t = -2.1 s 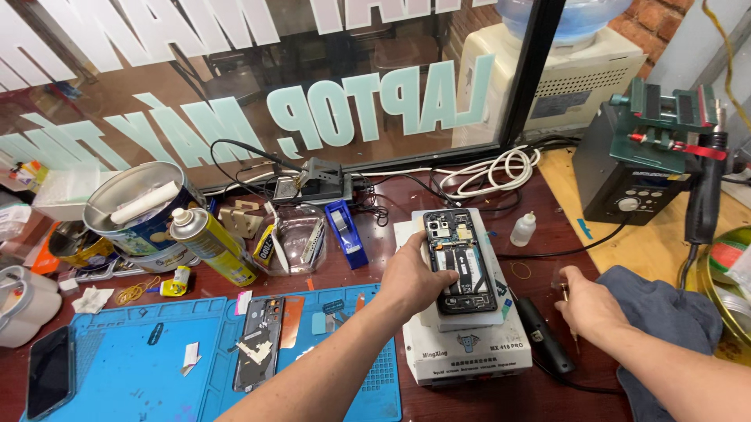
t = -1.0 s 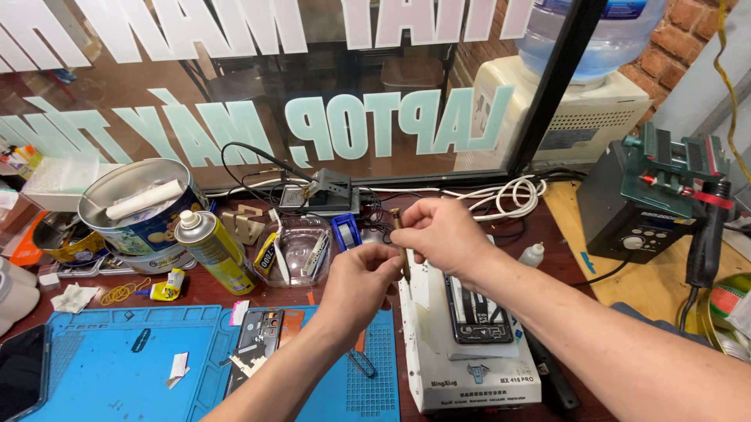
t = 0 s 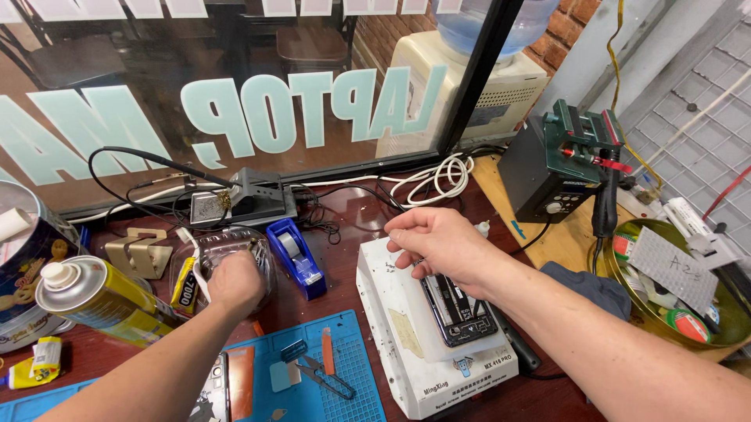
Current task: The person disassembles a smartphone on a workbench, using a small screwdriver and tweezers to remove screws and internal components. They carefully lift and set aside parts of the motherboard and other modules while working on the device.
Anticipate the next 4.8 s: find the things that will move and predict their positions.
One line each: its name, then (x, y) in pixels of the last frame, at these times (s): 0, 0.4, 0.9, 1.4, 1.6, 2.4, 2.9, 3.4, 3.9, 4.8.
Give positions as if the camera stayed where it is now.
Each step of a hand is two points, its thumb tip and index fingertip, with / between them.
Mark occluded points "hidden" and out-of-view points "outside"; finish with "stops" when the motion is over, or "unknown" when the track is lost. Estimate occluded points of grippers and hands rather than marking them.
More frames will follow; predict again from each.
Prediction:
curved metal tweezers: hidden hidden (291, 236) (483, 227) (473, 251) (469, 247) (463, 248) (458, 253) stops
left hand: (252, 272)/(251, 271) (256, 273)/(248, 271) (293, 246)/(292, 243) (449, 275)/(411, 255) (450, 283)/(403, 250) (450, 288)/(415, 247) (451, 289)/(415, 247) (451, 290)/(414, 247) (449, 290)/(412, 247) (449, 288)/(414, 228)
right hand: (396, 235)/(389, 233) (416, 237)/(405, 238) (487, 219)/(471, 219) (480, 233)/(477, 256) (471, 254)/(468, 257) (466, 252)/(464, 249) (464, 256)/(459, 246) (457, 260)/(455, 255) stops

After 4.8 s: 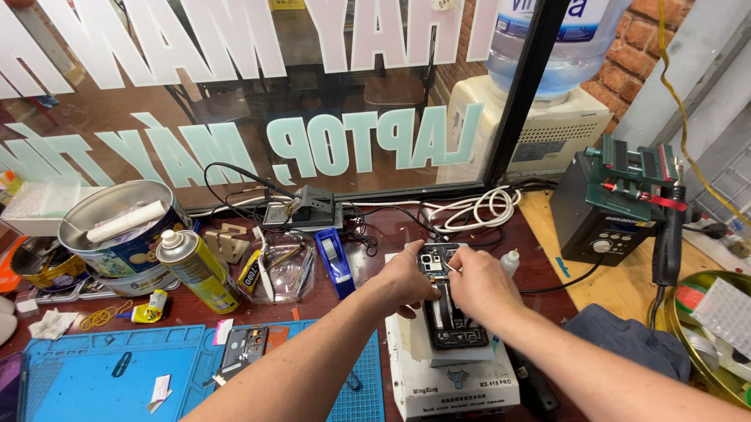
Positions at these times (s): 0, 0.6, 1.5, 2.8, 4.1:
small brass screwdriver: (285, 256) (285, 256) hidden (455, 221) (440, 233)
curved metal tweezers: (452, 268) (396, 252) hidden (417, 276) (421, 277)
left hand: (440, 298)/(422, 241) (411, 273)/(416, 268) (279, 263)/(272, 266) (444, 301)/(415, 260) (445, 306)/(419, 265)
right hand: (450, 275)/(454, 270) (393, 254)/(394, 256) (412, 245)/(405, 244) (450, 222)/(455, 192) (442, 228)/(422, 222)

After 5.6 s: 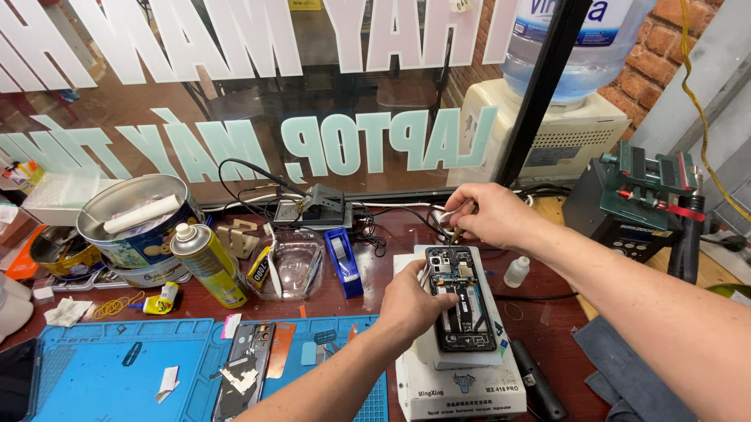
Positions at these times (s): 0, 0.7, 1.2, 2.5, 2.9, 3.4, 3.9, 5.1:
small brass screwdriver: (460, 223) (437, 230) (468, 239) (288, 263) (294, 263) (306, 263) stops
curved metal tweezers: (424, 277) (363, 275) (391, 266) hidden hidden (458, 251) (473, 269) (483, 261)
left hand: (451, 300)/(423, 262) (380, 280)/(379, 281) (402, 282)/(398, 281) (286, 270)/(272, 278) (329, 217)/(346, 228) (438, 249)/(430, 248) (443, 297)/(406, 250) (448, 297)/(416, 252)
right hand: (455, 220)/(448, 214) (440, 223)/(438, 214) (482, 231)/(480, 224) (458, 243)/(457, 227) (464, 242)/(460, 230) (459, 264)/(459, 258) (473, 276)/(473, 272) (472, 266)/(476, 263)

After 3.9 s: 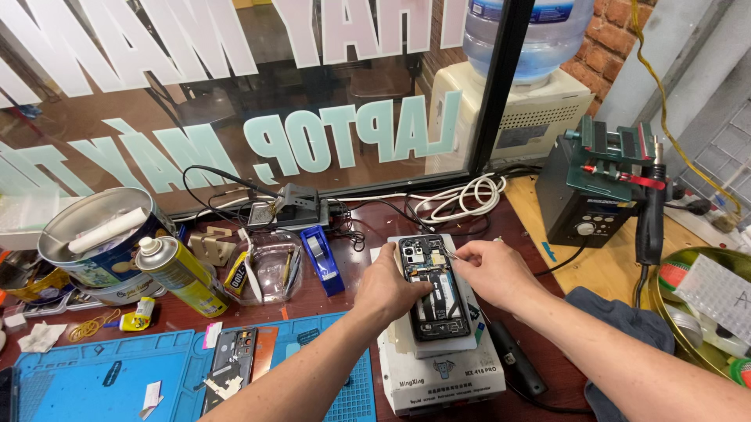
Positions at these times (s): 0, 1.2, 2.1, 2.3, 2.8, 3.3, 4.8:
curved metal tweezers: (458, 259) (467, 250) (463, 230) (463, 230) (457, 223) (459, 224) (403, 235)
small black phone module: hidden (435, 243) (439, 244) (439, 244) (435, 240) (430, 234) (369, 254)
left hand: (429, 290)/(390, 246) (434, 290)/(400, 247) (436, 292)/(411, 257) (437, 292)/(406, 252) (434, 290)/(404, 249) (395, 242)/(407, 231) (340, 238)/(348, 231)
right hand: (457, 266)/(459, 262) (455, 257)/(460, 253) (448, 243)/(454, 248) (447, 242)/(456, 250) (444, 233)/(448, 242) (446, 238)/(447, 241) (385, 257)/(385, 251)

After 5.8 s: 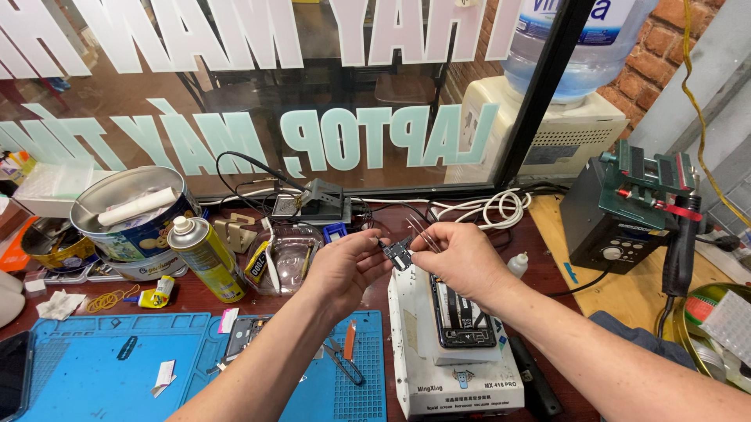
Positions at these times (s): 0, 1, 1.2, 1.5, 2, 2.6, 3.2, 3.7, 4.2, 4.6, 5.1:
curved metal tweezers: (427, 239) (452, 221) (475, 225) (494, 229) (455, 228) (414, 226) (516, 254) (494, 275) (490, 277) (491, 276) (493, 282)
small black phone module: (397, 254) (420, 234) (440, 229) (459, 233) (424, 238) (241, 361) (248, 331) stops
left hand: (372, 238)/(379, 232) (349, 285)/(358, 288) (370, 271)/(372, 274) (409, 262)/(408, 248) (388, 233)/(409, 246) (235, 353)/(229, 356) (380, 283)/(380, 282) (448, 295)/(426, 264) (447, 295)/(428, 264) (442, 290)/(434, 268) (441, 285)/(440, 285)
right hand: (412, 258)/(413, 255) (438, 241)/(437, 239) (458, 238)/(458, 236) (477, 241)/(476, 239) (437, 245)/(438, 243) (410, 232)/(407, 246) (509, 240)/(506, 242) (481, 283)/(480, 280) (481, 286)/(477, 284) (482, 286)/(481, 285) (485, 296)/(483, 294)

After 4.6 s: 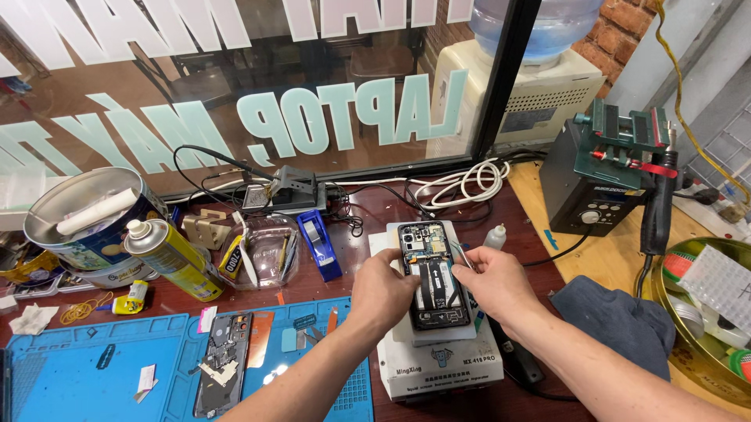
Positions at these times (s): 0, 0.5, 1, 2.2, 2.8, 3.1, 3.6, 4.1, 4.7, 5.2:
curved metal tweezers: (464, 258) (466, 265) (454, 248) (421, 242) (425, 233) (412, 235) (395, 243) (409, 231) (428, 243) (423, 244)
left hand: (413, 278)/(404, 256) (410, 274)/(411, 273) (426, 289)/(399, 258) (432, 296)/(390, 239) (434, 295)/(390, 242) (435, 296)/(391, 241) (438, 295)/(400, 248) stops
right hand: (455, 269)/(455, 268) (458, 279)/(456, 277) (444, 264)/(448, 255) (430, 253)/(405, 233) (425, 247)/(408, 228) (414, 246)/(402, 232) (408, 255)/(397, 241) (410, 240)/(398, 223) (427, 256)/(417, 229) (426, 253)/(412, 234)

